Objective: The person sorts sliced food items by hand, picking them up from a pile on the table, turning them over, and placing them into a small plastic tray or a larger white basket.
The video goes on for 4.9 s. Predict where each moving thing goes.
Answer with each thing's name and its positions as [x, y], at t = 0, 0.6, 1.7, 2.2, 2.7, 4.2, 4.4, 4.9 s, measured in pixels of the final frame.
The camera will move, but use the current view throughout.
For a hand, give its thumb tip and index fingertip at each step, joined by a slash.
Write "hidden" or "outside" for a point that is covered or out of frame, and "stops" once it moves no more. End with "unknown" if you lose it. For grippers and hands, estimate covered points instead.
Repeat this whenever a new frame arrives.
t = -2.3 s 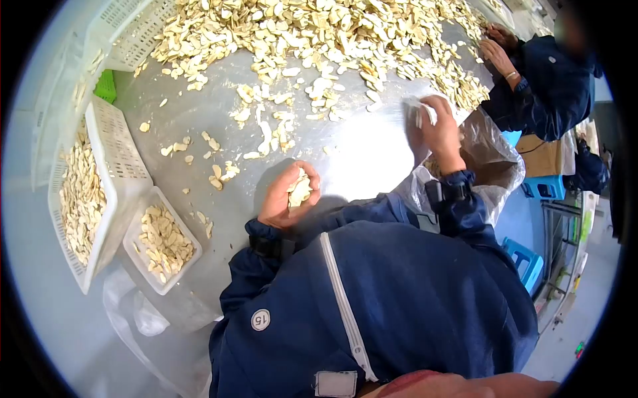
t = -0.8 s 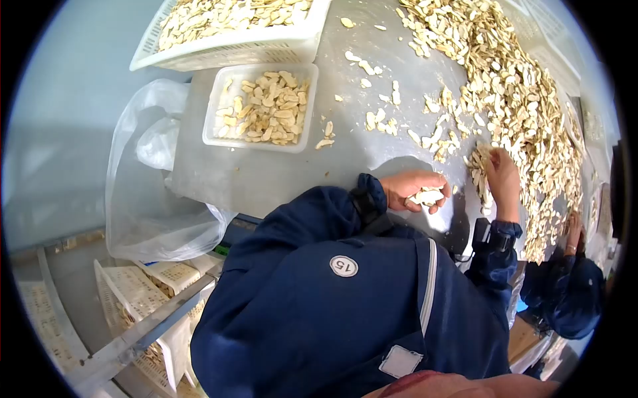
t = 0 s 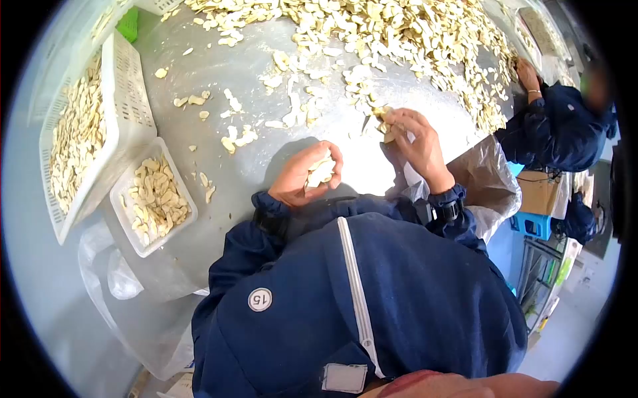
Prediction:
left hand: [323, 146]/[338, 159] [318, 143]/[333, 153] [319, 142]/[334, 154] [316, 135]/[340, 143] [315, 137]/[338, 147] [318, 144]/[332, 154] stops
right hand: [399, 127]/[393, 115] [365, 83]/[361, 74] [353, 95]/[355, 89] [370, 129]/[371, 116] [378, 139]/[374, 128] [411, 132]/[407, 122] [371, 142]/[363, 129] [389, 124]/[382, 113]

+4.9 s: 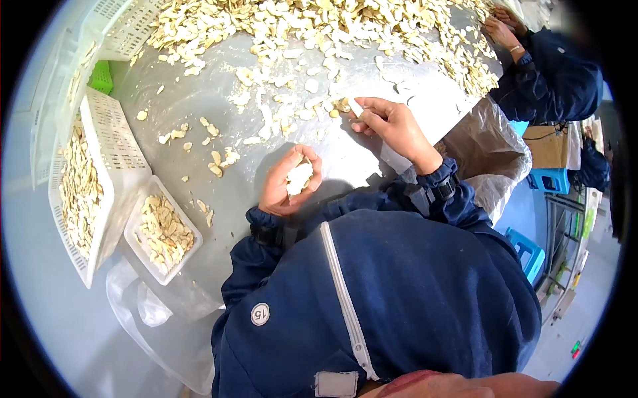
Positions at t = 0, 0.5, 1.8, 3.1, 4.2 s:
right hand: [363, 114]/[356, 103] [320, 133]/[307, 111] [380, 32]/[385, 6] [332, 88]/[326, 65] [355, 91]/[350, 78]

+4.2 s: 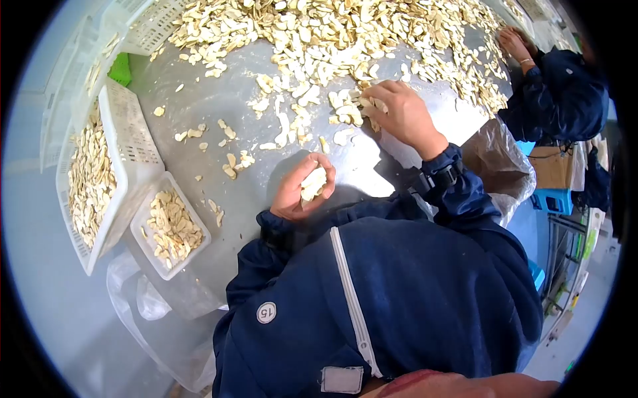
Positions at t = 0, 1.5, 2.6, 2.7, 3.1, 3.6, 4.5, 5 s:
handful of pale root slices: [313, 183] [312, 184] [312, 182] [311, 182] [261, 179] hidden hidden hidden
oval white root slice: hidden hidden hidden hidden hidden hidden [354, 148] [359, 135]
left hand: [308, 157]/[325, 165] [308, 157]/[324, 165] [300, 154]/[323, 162] [305, 159]/[323, 164] [247, 163]/[265, 158] [87, 195]/[84, 183] [349, 154]/[348, 144] [357, 143]/[360, 128]
right hand: [371, 106]/[367, 93] [356, 119]/[345, 113] [341, 101]/[335, 91] [348, 105]/[348, 101] [329, 168]/[313, 146] [366, 140]/[363, 120] [362, 155]/[363, 144] [411, 114]/[412, 102]

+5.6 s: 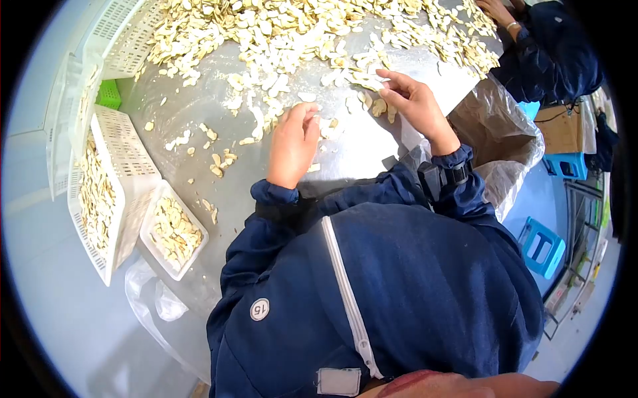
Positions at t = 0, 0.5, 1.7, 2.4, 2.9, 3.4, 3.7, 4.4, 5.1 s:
oval white root slice: [319, 128] [310, 139] hidden hidden hidden hidden hidden hidden hidden
left hand: [314, 118]/[313, 107] [291, 116]/[320, 113] [291, 172]/[302, 174] [192, 207]/[183, 198] [190, 198]/[189, 197] [173, 210]/[165, 206] [184, 196]/[182, 198] [171, 212]/[162, 214] [321, 149]/[316, 126]
right hand: [383, 91]/[375, 75] [376, 114]/[375, 98] [221, 156]/[205, 142] [335, 127]/[328, 118] [347, 130]/[342, 122] [334, 136]/[329, 127] [354, 129]/[350, 111] [349, 126]/[343, 118] [384, 90]/[380, 81]

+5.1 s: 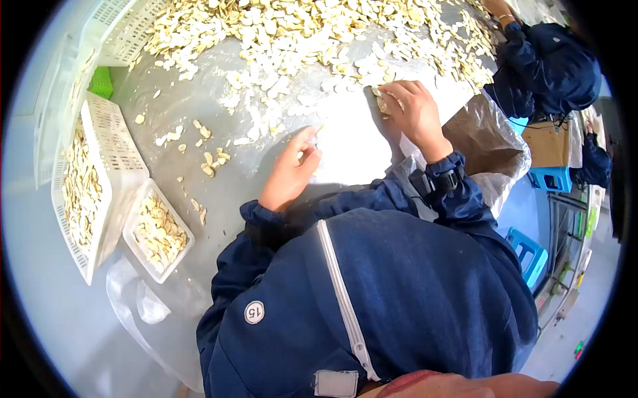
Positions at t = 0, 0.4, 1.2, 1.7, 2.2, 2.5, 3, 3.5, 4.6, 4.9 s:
narrow pale root slice: hidden hidden hidden [325, 120] [313, 139] [305, 142] [291, 147] [295, 151] hidden hidden
left hand: [318, 154]/[314, 131] [315, 149]/[317, 134] [316, 148]/[321, 137] [304, 133]/[318, 131] [305, 146]/[305, 136] [300, 152]/[298, 138] [281, 157]/[281, 142] [277, 163]/[278, 150] [254, 171]/[262, 168] [249, 172]/[263, 167]
right hand: [384, 99]/[381, 90] [392, 70]/[390, 62] [384, 93]/[382, 83] [336, 125]/[328, 115] [314, 143]/[304, 126] [307, 147]/[294, 131] [293, 156]/[278, 146] [296, 157]/[284, 153] [278, 115]/[274, 107] [266, 122]/[266, 117]

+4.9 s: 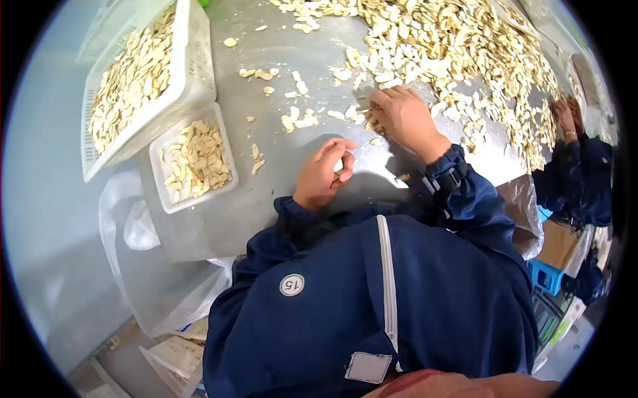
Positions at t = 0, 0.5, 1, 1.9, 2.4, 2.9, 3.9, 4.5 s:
small white root slice: [338, 166] [326, 162] [370, 162] [349, 162] [336, 162] [350, 177] hidden hidden
left hand: [341, 146]/[354, 149] [330, 139]/[335, 148] [364, 163]/[359, 158] [358, 156]/[349, 155] [342, 141]/[346, 149] [362, 156]/[370, 162] [357, 151]/[365, 151] [383, 145]/[384, 141]
right hand: [373, 110]/[376, 107] [394, 177]/[385, 157] [483, 142]/[485, 128] [420, 83]/[420, 65] [450, 124]/[447, 112] [436, 125]/[437, 114] [389, 138]/[380, 122] [390, 146]/[379, 138]

